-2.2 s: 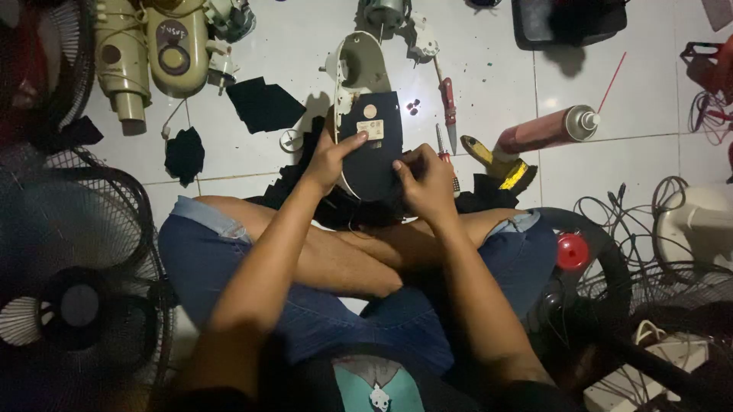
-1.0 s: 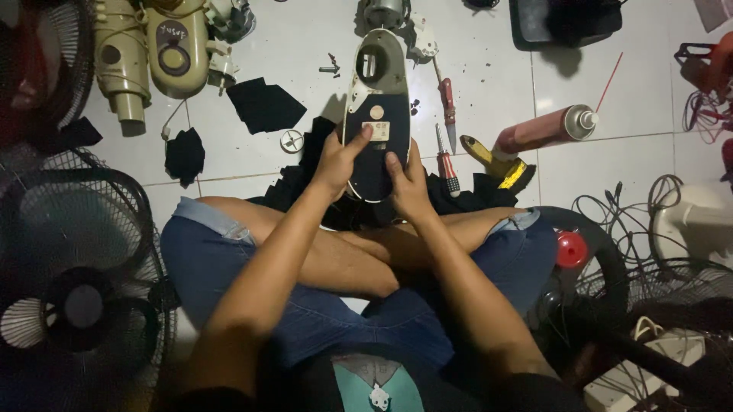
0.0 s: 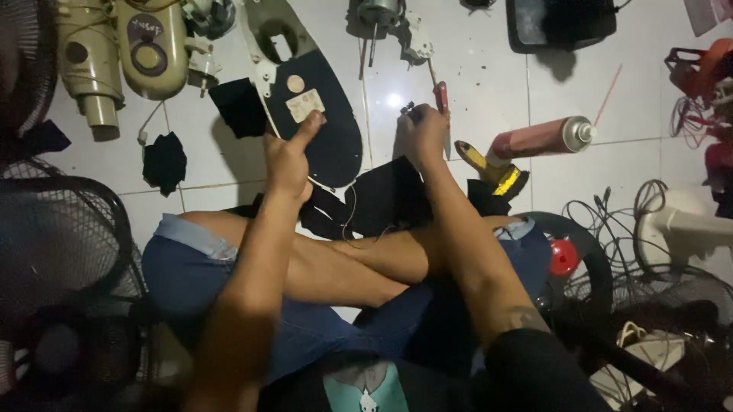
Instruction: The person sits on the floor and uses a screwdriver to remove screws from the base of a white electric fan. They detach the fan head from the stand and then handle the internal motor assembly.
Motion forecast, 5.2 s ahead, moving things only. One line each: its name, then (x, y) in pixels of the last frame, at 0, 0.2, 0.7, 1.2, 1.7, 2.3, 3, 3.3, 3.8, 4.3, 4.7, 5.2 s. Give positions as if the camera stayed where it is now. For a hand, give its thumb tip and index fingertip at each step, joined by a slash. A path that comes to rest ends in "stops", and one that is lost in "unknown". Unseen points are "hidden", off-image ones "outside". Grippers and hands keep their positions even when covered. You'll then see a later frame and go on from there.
white plastic fan housing: (300, 82) (301, 79) (316, 86) (330, 106) (336, 105) (334, 105) (321, 105) (313, 104) (315, 97) (318, 102) (321, 101) (324, 107)
black cover plate with stickers: (315, 118) (318, 115) (329, 123) (338, 137) (346, 139) (346, 142) (335, 138) (327, 135) (329, 128) (331, 133) (331, 134) (334, 141)
red and black handled screwdriver: (455, 191) (455, 191) (455, 191) (455, 191) (455, 191) (455, 191) (455, 191) (438, 168) (439, 167) (410, 248) (400, 241) (393, 241)
small black screw with rubber foot: (412, 116) (415, 117) (396, 161) (373, 184) (375, 180) (376, 174) (368, 181) (361, 177) (364, 172) (362, 177) (363, 179) (359, 184)
left hand: (321, 112)/(308, 104) (321, 109)/(309, 102) (335, 115)/(324, 107) (340, 135)/(325, 113) (352, 135)/(326, 113) (350, 133)/(332, 117) (334, 128)/(320, 118) (329, 127)/(312, 117) (336, 126)/(313, 105) (334, 131)/(312, 106) (336, 132)/(313, 107) (343, 134)/(316, 115)
right hand: (405, 118)/(413, 113) (407, 117)/(412, 117) (393, 165)/(402, 153) (376, 186)/(378, 179) (378, 182)/(377, 179) (384, 180)/(390, 180) (417, 168)/(422, 169) (436, 164)/(450, 174) (443, 175)/(457, 169) (433, 248)/(441, 233) (422, 241)/(432, 226) (416, 238)/(423, 220)

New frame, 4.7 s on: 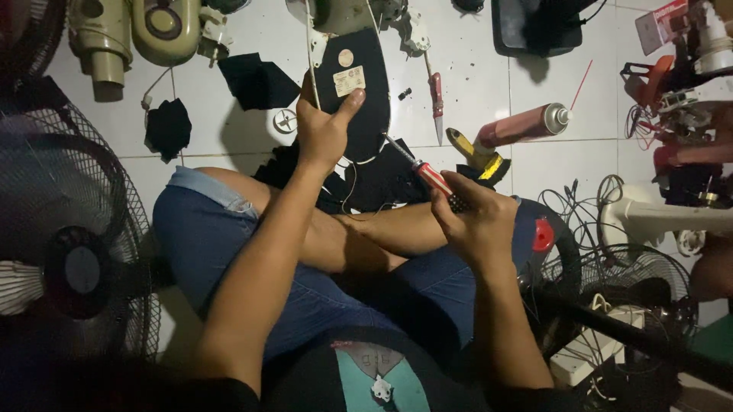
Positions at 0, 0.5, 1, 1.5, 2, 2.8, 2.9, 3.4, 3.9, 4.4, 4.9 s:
red and black handled screwdriver: (427, 174) (418, 169) (420, 166) (419, 170) (420, 166) (420, 166) (420, 167) (420, 171) (413, 167) (408, 172) (415, 169)
left hand: (358, 92)/(339, 67) (369, 90)/(343, 72) (360, 94)/(332, 60) (361, 95)/(335, 64) (361, 96)/(336, 65) (360, 97)/(332, 63) (363, 100)/(334, 65) (369, 88)/(337, 72) (373, 94)/(342, 72) stops
right hand: (436, 190)/(444, 178) (431, 187)/(439, 168) (443, 185)/(456, 164) (437, 192)/(470, 154) (437, 183)/(471, 149) (439, 182)/(465, 159) (433, 189)/(468, 154) (430, 177)/(477, 154) (429, 187)/(460, 159) (420, 194)/(461, 159) (438, 174)/(473, 151)

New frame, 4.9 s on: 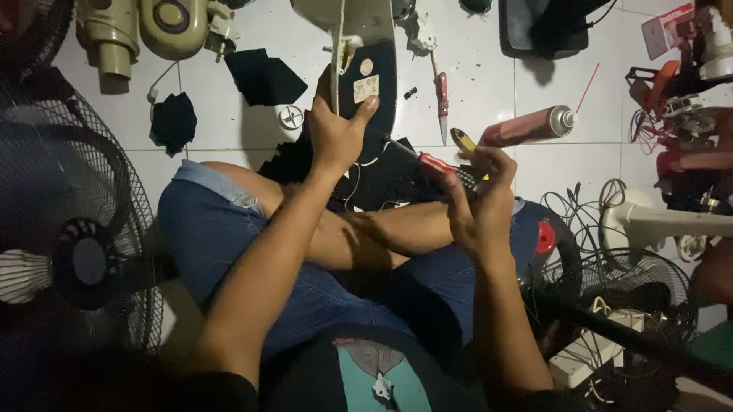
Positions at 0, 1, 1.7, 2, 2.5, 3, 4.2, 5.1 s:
white plastic fan housing: (361, 66) (362, 68) (364, 68) (362, 69) (371, 61) (379, 57) (318, 52) (354, 62)
black cover plate with stickers: (368, 100) (368, 100) (369, 99) (369, 100) (374, 100) (382, 101) (330, 81) (358, 95)
red and black handled screwdriver: (432, 164) (427, 165) (430, 163) (426, 164) (421, 170) (417, 175) (401, 141) (407, 158)
small black screw with rubber foot: (386, 137) (386, 140) (387, 137) (384, 137) (380, 138) (379, 139) (365, 116) (385, 136)
small black screw with rubber foot: (413, 90) (413, 90) (413, 90) (413, 90) (413, 90) (413, 90) (413, 90) (433, 70)
left hand: (377, 94)/(345, 68) (377, 94)/(346, 71) (379, 96)/(346, 74) (372, 101)/(346, 70) (376, 105)/(346, 68) (382, 107)/(359, 67) (331, 73)/(312, 82) (371, 91)/(354, 76)
right hand: (444, 173)/(480, 151) (434, 177)/(466, 154) (437, 187)/(463, 154) (438, 187)/(451, 161) (426, 182)/(439, 174) (426, 181)/(433, 182) (408, 149)/(409, 148) (429, 84)/(427, 82)

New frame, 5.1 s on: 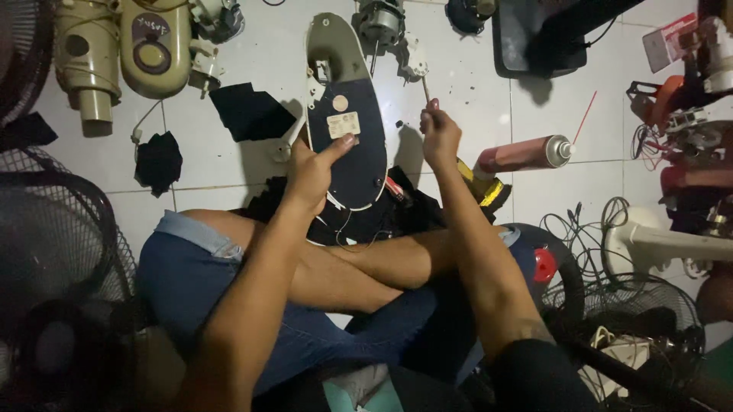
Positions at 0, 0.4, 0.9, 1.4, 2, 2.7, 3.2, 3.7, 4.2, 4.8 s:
white plastic fan housing: (344, 109) (365, 116) (373, 116) (376, 117) (365, 124) (352, 119) (362, 121) stops
black cover plate with stickers: (348, 141) (366, 154) (374, 160) (376, 160) (367, 160) (356, 156) (364, 159) stops
red and black handled screwdriver: (394, 188) (394, 188) (394, 188) (394, 188) (394, 188) (403, 184) (468, 178) (448, 173) (448, 171) (440, 166)
small black screw with rubber foot: (426, 112) (414, 155) (396, 165) (397, 160) (376, 156) (356, 154) (377, 160) (372, 167) stops
left hand: (362, 138)/(344, 121) (373, 154)/(357, 131) (380, 161)/(363, 133) (382, 162)/(366, 130) (376, 160)/(362, 137) (359, 145)/(345, 137) (370, 148)/(354, 132) (370, 149)/(354, 131) (373, 149)/(354, 129) (371, 150)/(350, 126)
right hand: (425, 114)/(423, 112) (415, 128)/(414, 121) (405, 124)/(405, 119) (407, 123)/(412, 124) (424, 129)/(432, 119) (405, 191)/(411, 185) (474, 187)/(491, 174) (456, 181)/(474, 166) (461, 181)/(474, 166) (454, 189)/(458, 168)

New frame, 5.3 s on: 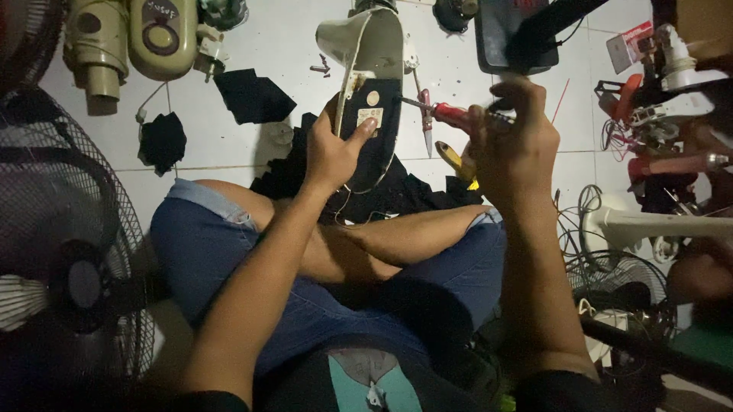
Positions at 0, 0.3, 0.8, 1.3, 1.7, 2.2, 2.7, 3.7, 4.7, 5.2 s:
right hand: (481, 109)/(500, 91) (479, 111)/(511, 84) (460, 118)/(497, 88) (458, 134)/(490, 93) (456, 139)/(486, 82) (457, 125)/(485, 100) (456, 125)/(484, 96) (451, 142)/(480, 100) (461, 125)/(488, 105) (454, 138)/(479, 108)

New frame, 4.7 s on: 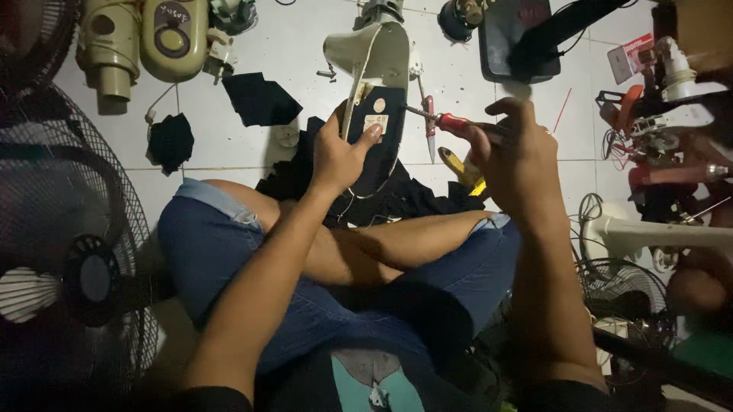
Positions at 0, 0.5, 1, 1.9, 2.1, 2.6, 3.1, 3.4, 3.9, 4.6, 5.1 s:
white plastic fan housing: (376, 98) (376, 100) (374, 98) (376, 99) (375, 99) (376, 100) (374, 74) (375, 79) (369, 82) (365, 86) (366, 88)
red and black handled screwdriver: (452, 124) (452, 125) (454, 121) (455, 123) (453, 122) (453, 122) (458, 139) (459, 152) (456, 179) (452, 181) (452, 186)
left hand: (380, 127)/(362, 106) (378, 128)/(361, 107) (386, 127)/(363, 100) (377, 127)/(367, 117) (375, 128)/(365, 105) (377, 129)/(368, 111) (380, 120)/(355, 84) (387, 144)/(359, 86) (388, 160)/(380, 109) (381, 157)/(378, 126) (383, 155)/(383, 134)
right hand: (464, 130)/(491, 110) (458, 142)/(482, 113) (471, 134)/(500, 106) (463, 149)/(492, 97) (471, 126)/(497, 95) (472, 126)/(491, 107) (467, 161)/(476, 136) (465, 181)/(481, 155) (454, 197)/(462, 171) (449, 196)/(455, 175) (457, 200)/(451, 183)

